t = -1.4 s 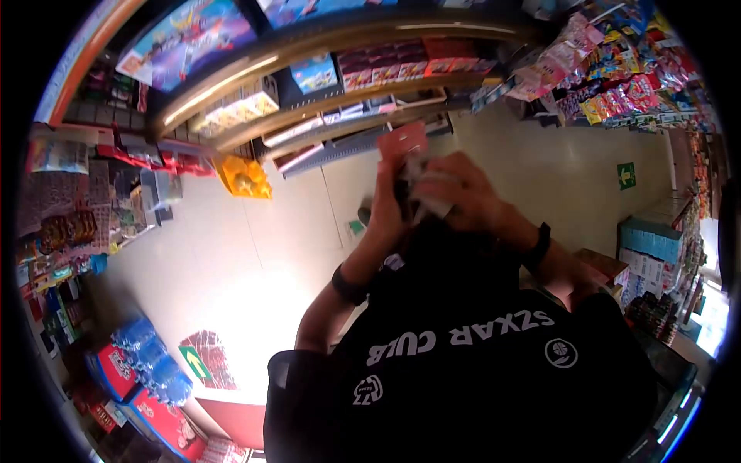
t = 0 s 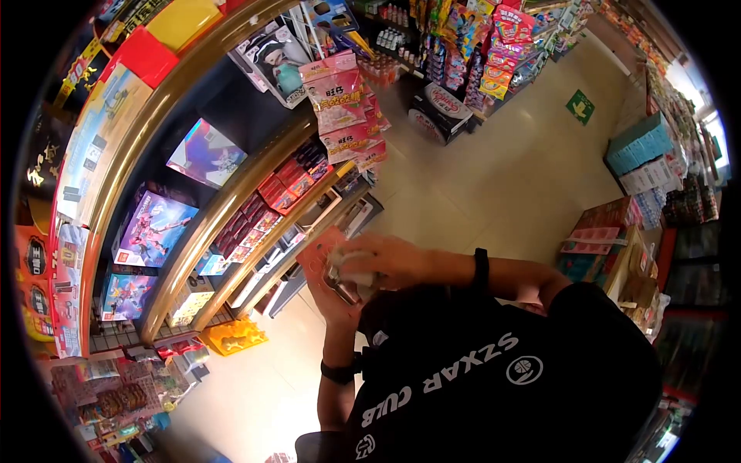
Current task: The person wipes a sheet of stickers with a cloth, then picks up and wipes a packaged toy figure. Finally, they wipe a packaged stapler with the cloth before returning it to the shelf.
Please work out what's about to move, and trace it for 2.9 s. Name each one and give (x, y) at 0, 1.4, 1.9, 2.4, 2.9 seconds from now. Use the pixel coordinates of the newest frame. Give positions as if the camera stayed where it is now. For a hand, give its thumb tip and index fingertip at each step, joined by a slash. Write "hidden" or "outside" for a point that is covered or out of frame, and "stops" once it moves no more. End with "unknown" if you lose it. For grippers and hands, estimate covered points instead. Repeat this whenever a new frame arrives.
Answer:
stapler in pink blister pack: (332, 271) (295, 279) (319, 268) (316, 238) (303, 228)
small white cloth: (353, 273) (429, 278) (429, 326) stops
left hand: (305, 263)/(326, 240) (279, 268)/(294, 268) (309, 255)/(319, 262) (303, 226)/(314, 229) (300, 222)/(302, 223)
right hand: (365, 283)/(344, 275) (424, 274)/(420, 267) (426, 328)/(428, 321) stops

